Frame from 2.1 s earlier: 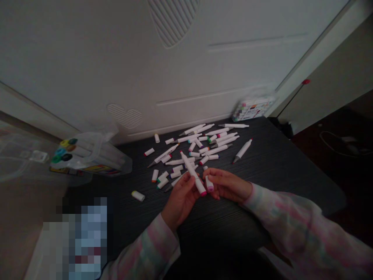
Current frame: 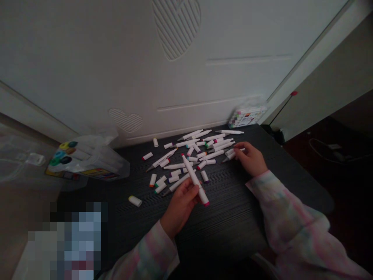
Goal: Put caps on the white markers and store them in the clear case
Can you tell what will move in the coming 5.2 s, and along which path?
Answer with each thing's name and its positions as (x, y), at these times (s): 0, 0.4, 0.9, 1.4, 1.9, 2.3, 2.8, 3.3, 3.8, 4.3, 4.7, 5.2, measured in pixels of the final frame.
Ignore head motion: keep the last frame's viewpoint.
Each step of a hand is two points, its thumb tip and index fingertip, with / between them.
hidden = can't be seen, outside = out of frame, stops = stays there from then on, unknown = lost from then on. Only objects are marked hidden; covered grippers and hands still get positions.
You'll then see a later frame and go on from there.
white marker with pink ends: (195, 180) (196, 180) (196, 181) (196, 180) (196, 181) (196, 180) (196, 181) (196, 180) (190, 178) (190, 178) (187, 178) (195, 181)
white cap with pink end: hidden hidden hidden hidden hidden hidden hidden (215, 161) (207, 187) (206, 190) (212, 180) (216, 159)
left hand: (201, 185)/(201, 182) (202, 186)/(201, 184) (202, 186)/(202, 184) (202, 185)/(203, 184) (202, 186)/(203, 184) (203, 185)/(203, 182) (202, 186)/(202, 183) (201, 185)/(202, 184) (192, 181)/(194, 178) (191, 181)/(194, 178) (192, 187)/(199, 183) (196, 187)/(199, 181)
right hand: (235, 149)/(233, 148) (223, 147)/(220, 145) (216, 146)/(214, 143) (215, 146)/(215, 142) (216, 146)/(216, 141) (217, 146)/(215, 142) (222, 144)/(219, 139) (214, 161)/(214, 159) (204, 179)/(203, 180) (204, 181)/(202, 181) (208, 174)/(205, 172) (222, 158)/(215, 155)

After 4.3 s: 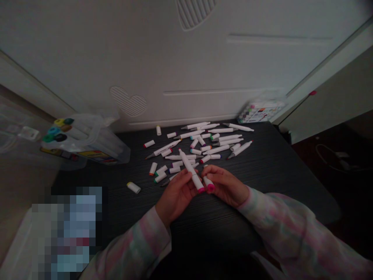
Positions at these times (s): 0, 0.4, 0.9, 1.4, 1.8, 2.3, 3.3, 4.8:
white marker with pink ends: (192, 171) (189, 171) (197, 174) (201, 179) (204, 182) (207, 181) (210, 188) (209, 190)
white cap with pink end: (209, 185) (216, 175) (223, 154) (230, 154) (226, 160) (226, 169) (225, 183) (226, 185)
left hand: (193, 174)/(196, 171) (194, 180)/(201, 177) (198, 180)/(201, 174) (203, 184)/(205, 181) (205, 187)/(206, 183) (202, 187)/(204, 182) (208, 194)/(204, 187) (207, 195)/(205, 191)
right hand: (207, 176)/(205, 175) (212, 168)/(209, 166) (231, 153)/(222, 149) (234, 146)/(224, 151) (231, 155)/(220, 160) (237, 155)/(218, 161) (224, 167)/(209, 174) (219, 162)/(209, 170)

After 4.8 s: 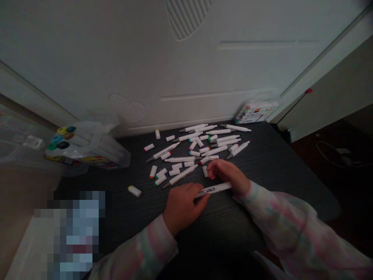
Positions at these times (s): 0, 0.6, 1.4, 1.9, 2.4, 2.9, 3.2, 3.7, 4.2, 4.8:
white marker with pink ends: (209, 191) (209, 191) (208, 190) (208, 191) (208, 191) (209, 188) (202, 181) (202, 181) (205, 174) (209, 169)
white cap with pink end: (225, 186) (225, 186) (225, 185) (224, 186) (224, 187) (226, 182) (218, 169) (217, 169) (223, 159) (227, 157)
left hand: (207, 196)/(204, 192) (207, 195)/(204, 192) (207, 195)/(204, 192) (206, 195)/(203, 193) (207, 195)/(204, 193) (207, 193)/(204, 190) (200, 185)/(201, 186) (196, 180)/(200, 191) (190, 183)/(192, 178) (116, 149)/(31, 159)
right hand: (216, 163)/(208, 171) (216, 164)/(207, 172) (215, 164)/(207, 172) (217, 163)/(207, 173) (216, 164)/(207, 176) (226, 156)/(215, 166) (224, 160)/(213, 166) (211, 175)/(209, 171) (224, 157)/(218, 160) (226, 154)/(224, 164)

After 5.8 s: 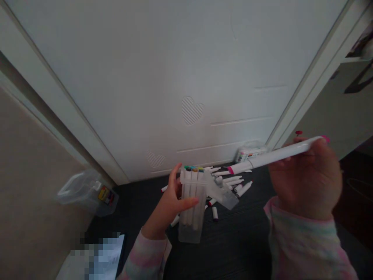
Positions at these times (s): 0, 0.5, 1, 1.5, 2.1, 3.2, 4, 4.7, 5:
white marker with pink ends: (271, 157) (218, 185) (200, 212) (199, 213) (206, 221) (201, 218) (200, 213) (141, 178) (144, 176)
white cap with pink end: (315, 142) (236, 162) (208, 186) (207, 189) (216, 202) (208, 204) (206, 201) (138, 166) (143, 167)
clear plastic case with markers: (193, 204) (204, 223) (200, 223) (198, 221) (205, 230) (209, 231) (207, 229) (138, 182) (140, 183)
left hand: (197, 198)/(179, 165) (212, 222)/(199, 175) (208, 217)/(200, 176) (205, 213)/(200, 175) (215, 236)/(210, 184) (205, 253)/(212, 185) (204, 244)/(209, 184) (147, 176)/(119, 171) (151, 178)/(122, 173)
right hand: (311, 140)/(314, 144) (233, 164)/(234, 154) (205, 190)/(206, 184) (214, 180)/(210, 178) (219, 210)/(207, 199) (225, 213)/(214, 200) (222, 200)/(207, 187) (226, 175)/(220, 172) (225, 176)/(218, 173)

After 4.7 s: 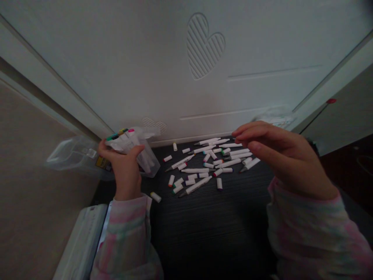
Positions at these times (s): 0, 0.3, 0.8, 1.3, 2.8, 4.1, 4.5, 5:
white cap with pink end: (132, 134) (138, 136) (130, 138) (136, 143) hidden (139, 142) stops
white marker with dark tips: (228, 163) (228, 163) (228, 163) (228, 163) (228, 163) (235, 150) (237, 153) (236, 164)
left hand: (143, 145)/(109, 138) (149, 147)/(113, 141) (146, 146)/(104, 150) (148, 147)/(115, 146) (154, 149)/(151, 144) (178, 151)/(179, 149) (205, 162)/(216, 164) (216, 179)/(219, 171)
right hand: (247, 146)/(239, 142) (245, 147)/(236, 143) (243, 150)/(235, 145) (238, 153)/(229, 148) (237, 150)/(227, 147) (232, 155)/(231, 151) (239, 158)/(237, 148) (237, 175)/(235, 160)

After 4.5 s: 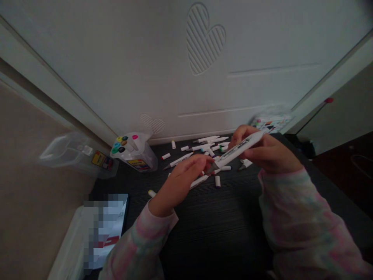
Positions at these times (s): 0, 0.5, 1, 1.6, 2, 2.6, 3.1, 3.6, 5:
white marker with dark tips: (238, 150) (236, 162) (239, 168) (267, 122) (265, 116) (269, 121) (264, 124) (263, 125) (256, 134)
left hand: (205, 160)/(215, 162) (216, 177)/(218, 168) (217, 177)/(217, 170) (136, 143)/(138, 139) (177, 158)/(179, 155) (173, 153)/(174, 151) (177, 157)/(178, 152) (181, 160)/(180, 157) (183, 175)/(186, 173)
right hand: (240, 155)/(237, 145) (238, 172)/(236, 157) (241, 181)/(235, 168) (261, 131)/(258, 119) (265, 121)/(265, 112) (267, 116)/(267, 121) (261, 117)/(265, 125) (262, 115)/(268, 129) (263, 116)/(258, 123)

